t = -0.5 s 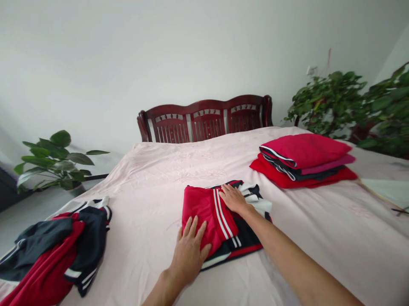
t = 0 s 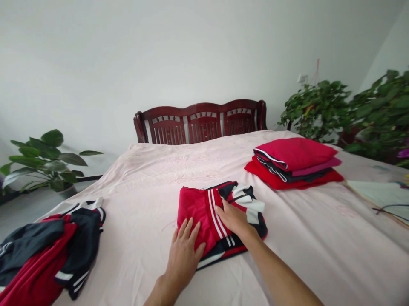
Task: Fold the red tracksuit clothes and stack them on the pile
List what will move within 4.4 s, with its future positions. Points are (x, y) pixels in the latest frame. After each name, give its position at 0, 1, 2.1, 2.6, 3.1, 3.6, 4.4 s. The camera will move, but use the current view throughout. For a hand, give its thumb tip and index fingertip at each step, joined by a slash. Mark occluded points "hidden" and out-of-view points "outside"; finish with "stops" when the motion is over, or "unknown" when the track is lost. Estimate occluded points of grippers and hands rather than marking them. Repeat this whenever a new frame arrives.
red, navy and white tracksuit jacket: (219, 222) (217, 223) (219, 223) (218, 223) (186, 242) (190, 237) (186, 244)
left hand: (200, 241)/(200, 222) (213, 256)/(213, 228) (198, 217)/(193, 204) (196, 220)/(196, 217) (159, 227)/(163, 223) (167, 219)/(170, 213) (155, 236)/(153, 232)
right hand: (217, 205)/(221, 201) (210, 200)/(219, 196) (202, 197)/(205, 186) (204, 201)/(209, 192) (179, 216)/(182, 206) (202, 212)/(197, 204) (243, 219)/(234, 216)

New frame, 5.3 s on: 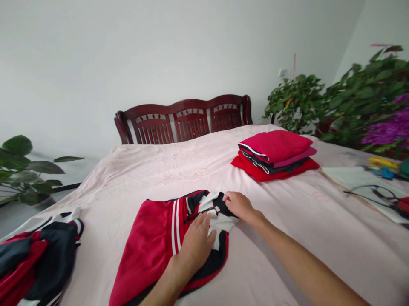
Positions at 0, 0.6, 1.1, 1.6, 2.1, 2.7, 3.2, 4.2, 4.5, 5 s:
left hand: (211, 231)/(211, 214) (217, 230)/(214, 215) (217, 232)/(216, 216) (214, 237)/(214, 219) (220, 239)/(221, 223) (224, 242)/(226, 223) (224, 243)/(226, 225) (216, 229)/(213, 211) (216, 230)/(214, 212) (208, 216)/(208, 207)
right hand: (228, 201)/(225, 204) (215, 192)/(215, 190) (219, 195)/(217, 189) (223, 218)/(218, 216) (222, 210)/(223, 214) (215, 214)/(212, 204) (216, 210)/(212, 209) (225, 201)/(219, 197) (221, 204)/(213, 199) (218, 212)/(210, 206)

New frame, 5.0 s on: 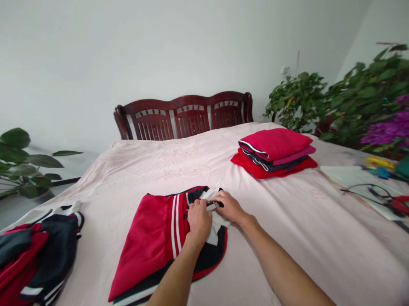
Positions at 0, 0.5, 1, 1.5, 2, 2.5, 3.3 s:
left hand: (207, 211)/(207, 202) (209, 216)/(211, 211) (207, 223)/(215, 213) (208, 227)/(218, 212) (208, 227)/(216, 209) (209, 224)/(212, 205) (210, 224)/(216, 212)
right hand: (217, 207)/(209, 201) (216, 202)/(213, 202) (222, 197)/(213, 194) (221, 197)/(217, 189) (225, 198)/(215, 194) (218, 194)/(214, 195) (223, 196)/(221, 198)

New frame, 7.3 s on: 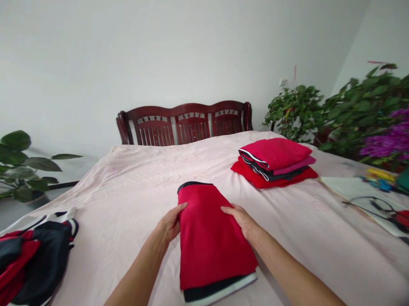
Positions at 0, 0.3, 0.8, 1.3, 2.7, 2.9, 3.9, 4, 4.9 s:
red, navy and white tracksuit jacket: (212, 238) (208, 242) (207, 240) (207, 242) hidden (281, 150) stops
left hand: (190, 204)/(191, 206) (181, 209)/(174, 205) (184, 216)/(172, 205) (189, 218)/(186, 214) (184, 223)/(179, 220) (185, 224)/(182, 223) (190, 227)/(189, 227) (190, 228)/(189, 227) (137, 251)/(146, 235)
right hand: (220, 208)/(217, 205) (219, 206)/(222, 199) (209, 210)/(211, 197) (214, 208)/(218, 194) unknown

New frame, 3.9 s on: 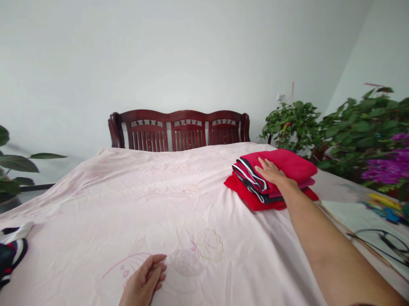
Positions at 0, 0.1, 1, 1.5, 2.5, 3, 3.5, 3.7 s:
red and navy tracksuit jacket: (10, 252) (10, 252) (10, 252) outside (104, 284) (136, 260) outside outside
left hand: (166, 263)/(166, 259) (165, 264)/(167, 260) (88, 298)/(105, 273) outside outside/(121, 283) (80, 276)/(88, 231) (27, 305)/(36, 282) outside
right hand: (256, 165)/(259, 158) (255, 164)/(259, 158) (202, 245)/(200, 233) (201, 246)/(198, 235) (215, 235)/(216, 222) (211, 215)/(213, 195) (236, 235)/(230, 225) (250, 239)/(246, 229)

